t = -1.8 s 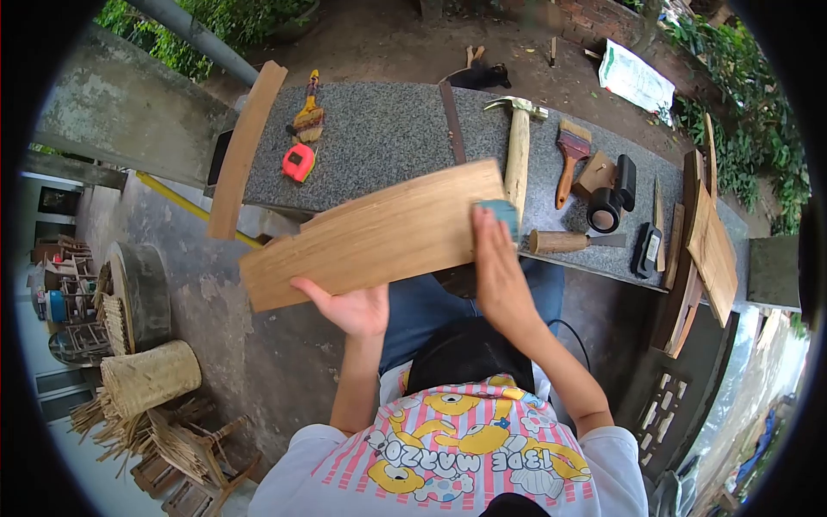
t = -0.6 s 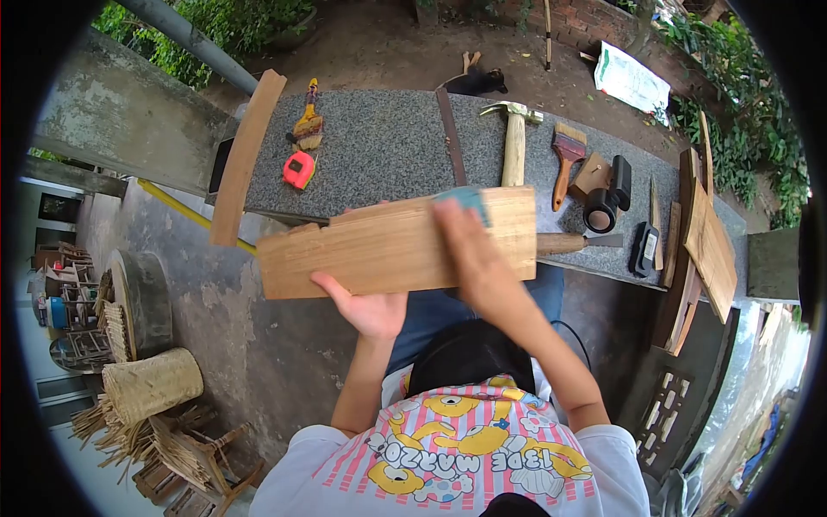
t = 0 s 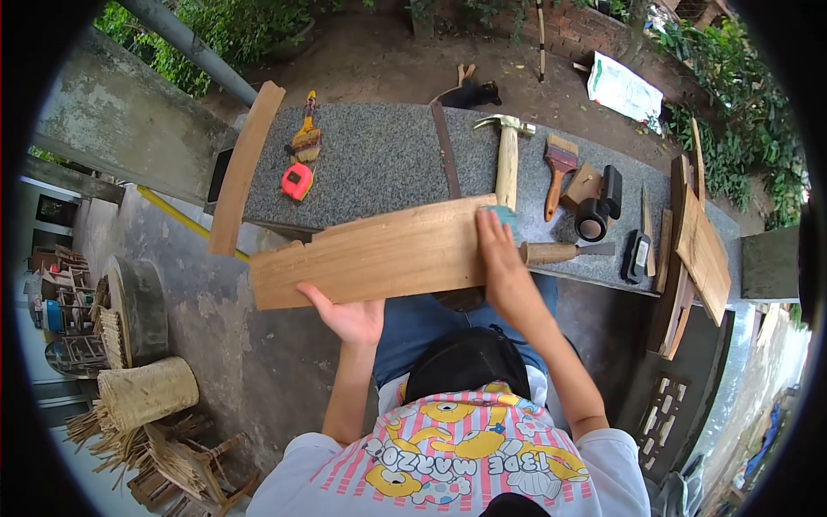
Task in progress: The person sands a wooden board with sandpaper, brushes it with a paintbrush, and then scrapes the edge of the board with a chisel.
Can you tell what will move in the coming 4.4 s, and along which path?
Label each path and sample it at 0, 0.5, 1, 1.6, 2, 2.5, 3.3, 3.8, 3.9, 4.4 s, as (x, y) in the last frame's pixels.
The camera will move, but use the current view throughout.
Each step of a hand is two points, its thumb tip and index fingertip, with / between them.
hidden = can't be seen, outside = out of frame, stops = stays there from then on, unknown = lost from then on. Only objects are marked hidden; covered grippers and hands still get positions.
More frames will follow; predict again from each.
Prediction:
wide wooden board with a chipped edge: (392, 255) (390, 255) (398, 251) (407, 246) (395, 243) (408, 247) (440, 266) (419, 251) (439, 260) (452, 265)
blue-green sandpaper: (500, 224) (515, 220) (499, 218) (427, 255) (454, 244) (457, 250) (423, 233) (418, 265) (415, 231) (411, 201)
right hand: (485, 269)/(474, 217) (497, 270)/(483, 216) (487, 265)/(478, 213) (438, 306)/(406, 265) (461, 298)/(436, 249) (463, 310)/(443, 256) (424, 290)/(409, 241) (427, 326)/(399, 285) (424, 299)/(394, 253) (418, 278)/(388, 231)

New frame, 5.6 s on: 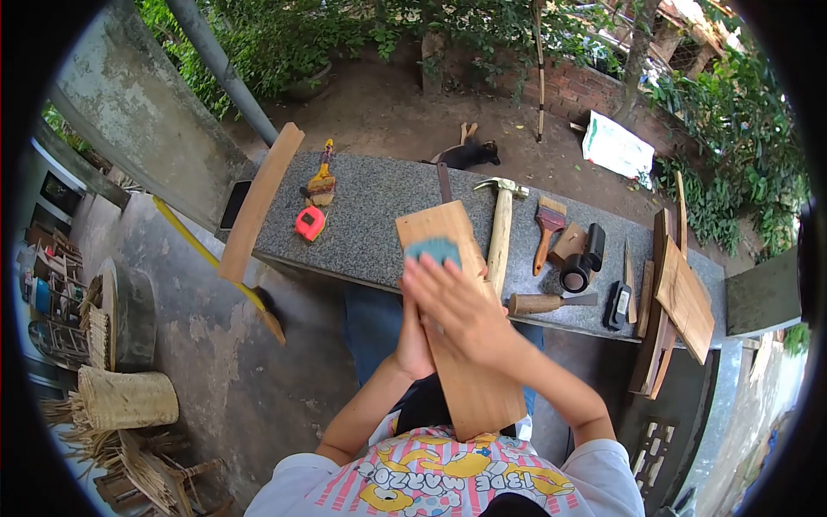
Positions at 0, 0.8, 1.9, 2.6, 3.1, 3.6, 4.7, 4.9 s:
wide wooden board with a chipped edge: (460, 317) (437, 306) (448, 320) (432, 317) (435, 321) (431, 322) (435, 321) (440, 327)
blue-green sandpaper: (433, 255) (427, 282) (436, 235) (422, 288) (411, 308) (404, 265) (399, 254) (432, 216)
left hand: (399, 284)/(459, 271) (359, 265)/(436, 247) (373, 264)/(425, 251) (371, 261)/(454, 262) (378, 273)/(443, 266) (373, 275)/(430, 265) (384, 276)/(433, 266) (380, 277)/(427, 266)
right hand: (434, 318)/(414, 270) (431, 343)/(411, 304) (430, 301)/(412, 257) (422, 342)/(403, 301) (419, 350)/(398, 311) (411, 307)/(396, 265) (408, 306)/(391, 265) (423, 289)/(407, 245)

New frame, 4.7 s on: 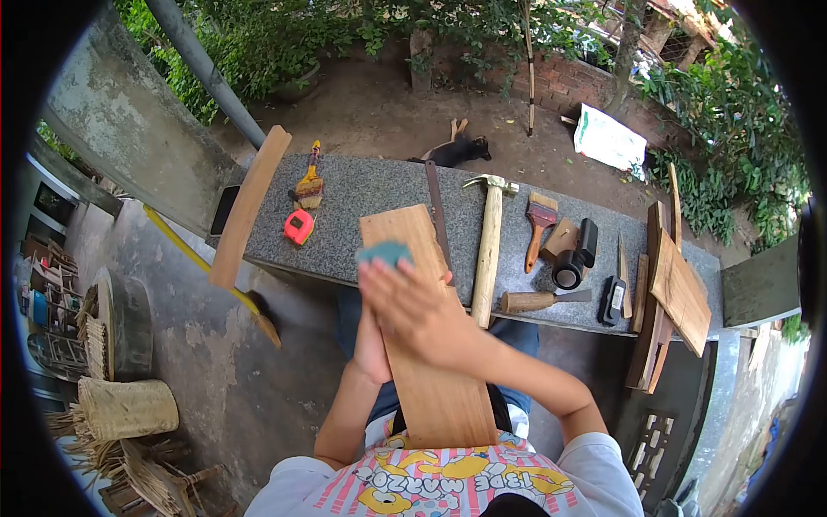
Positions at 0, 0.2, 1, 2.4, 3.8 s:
wide wooden board with a chipped edge: (424, 324) (429, 330) (415, 325) (398, 314) (355, 304)
blue-green sandpaper: (384, 258) (416, 219) (409, 245) (382, 217) (354, 285)
left hand: (370, 281)/(421, 268) (366, 282)/(415, 269) (345, 279)/(395, 262) (321, 275)/(371, 247) (269, 342)/(309, 261)
right hand: (395, 311)/(377, 270) (410, 293)/(392, 249) (409, 307)/(393, 265) (379, 286)/(362, 243) (363, 338)/(345, 293)

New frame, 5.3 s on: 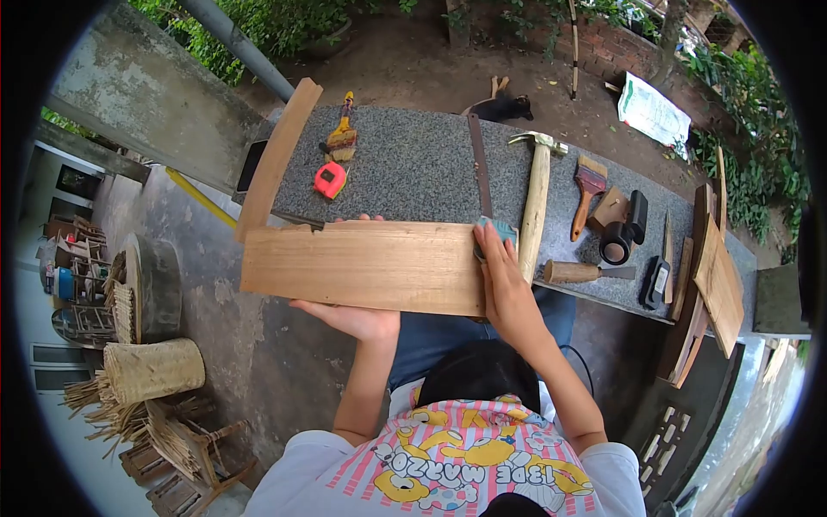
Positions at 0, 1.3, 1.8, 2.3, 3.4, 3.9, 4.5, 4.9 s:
wide wooden board with a chipped edge: (370, 266) (380, 265) (330, 275) (304, 297) (378, 234) (374, 233) (375, 237) (373, 241)
blue-green sandpaper: (496, 238) (471, 257) (479, 231) (486, 207) stops
wide paintbrush with orange wooden handle: (588, 193) (588, 193) (588, 193) (588, 193) (551, 198) (521, 250) (569, 207) (578, 201)
left hand: (289, 302)/(331, 223) (284, 308)/(319, 231) (242, 327)/(257, 258) (228, 346)/(237, 289) (293, 277)/(323, 203) (300, 276)/(323, 204) (298, 281)/(324, 211) (287, 287)/(300, 240)
right hand: (486, 279)/(483, 229) (464, 310)/(450, 263) (511, 295)/(497, 245) (482, 241)/(488, 200) (600, 239)/(588, 209) (556, 232)/(544, 228) (572, 212)/(572, 214) (570, 189)/(582, 186)

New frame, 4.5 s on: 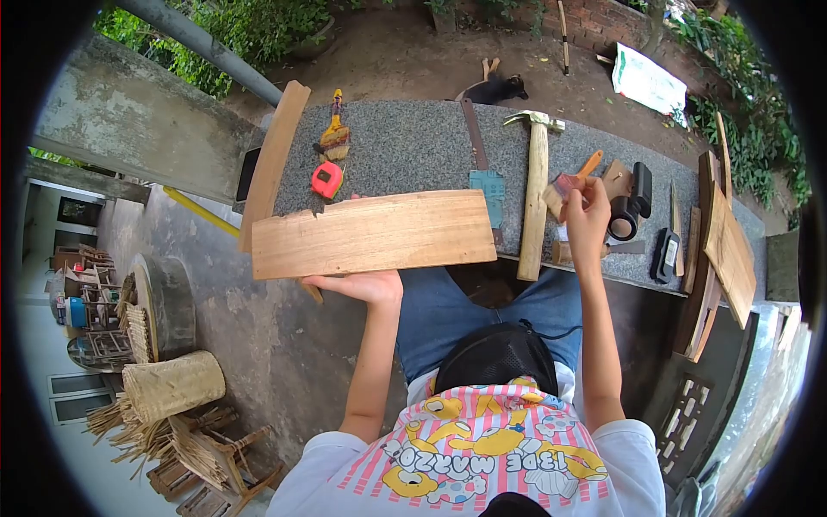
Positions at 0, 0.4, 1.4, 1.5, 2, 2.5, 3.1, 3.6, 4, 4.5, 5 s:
wide wooden board with a chipped edge: (375, 234) (373, 238) (360, 254) (362, 251) (372, 250) (382, 249) (379, 247) (369, 252) (375, 249) stops
wide paintbrush with orange wooden handle: (571, 185) (580, 178) (289, 268) (286, 275) (527, 241) (317, 252) (497, 223) (420, 220) (473, 202) (534, 201) (513, 219)
left hand: (302, 286)/(321, 213) (292, 294)/(301, 245) (249, 304)/(276, 265) (251, 303)/(269, 262) (253, 298)/(292, 270) (243, 315)/(287, 273) (248, 303)/(287, 270) (250, 303)/(293, 276) (253, 297)/(288, 272) (266, 294)/(294, 279) (260, 295)/(287, 279)
right hand: (574, 190)/(574, 191) (570, 166)/(582, 162) (284, 273)/(291, 254) (283, 278)/(291, 261) (531, 230)/(537, 227) (331, 249)/(328, 242) (522, 211)/(512, 211) (449, 198)/(438, 204) (510, 188)/(496, 192) (555, 189)/(545, 193) (532, 207)/(523, 211)

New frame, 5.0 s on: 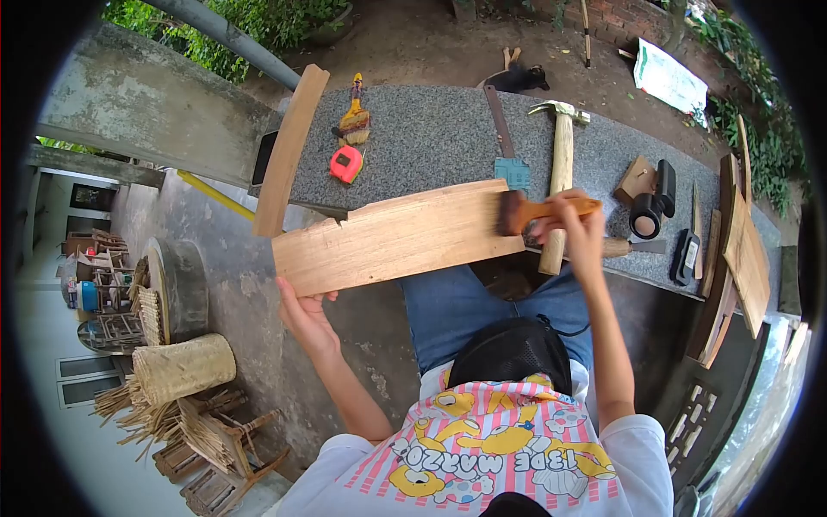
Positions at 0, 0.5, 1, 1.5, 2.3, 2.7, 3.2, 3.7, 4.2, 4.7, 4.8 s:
wide wooden board with a chipped edge: (399, 237) (392, 237) (393, 237) (392, 243) (396, 243) (347, 236) (373, 248) (376, 257) (382, 254) stops
wide paintbrush with orange wooden handle: (538, 211) (541, 220) (330, 250) (565, 190) (564, 222) (581, 201) (560, 251) (322, 271) (562, 238) (388, 232) (475, 218)
left hand: (275, 280)/(303, 264) (270, 280)/(299, 262) (256, 298)/(292, 259) (266, 298)/(301, 269) (285, 288)/(306, 274) (215, 299)/(215, 254) (217, 265)/(251, 245) (238, 264)/(252, 234) (243, 267)/(254, 241) (241, 275)/(248, 243) (244, 275)/(250, 244)
right hand: (557, 199)/(548, 203) (561, 204)/(553, 209) (359, 234)/(349, 232) (587, 181)/(575, 182) (586, 209)/(577, 213) (631, 200)/(617, 197) (607, 244)/(591, 242) (352, 265)/(351, 256) (583, 229)/(579, 232) (415, 210)/(409, 215) (502, 200)/(495, 204)

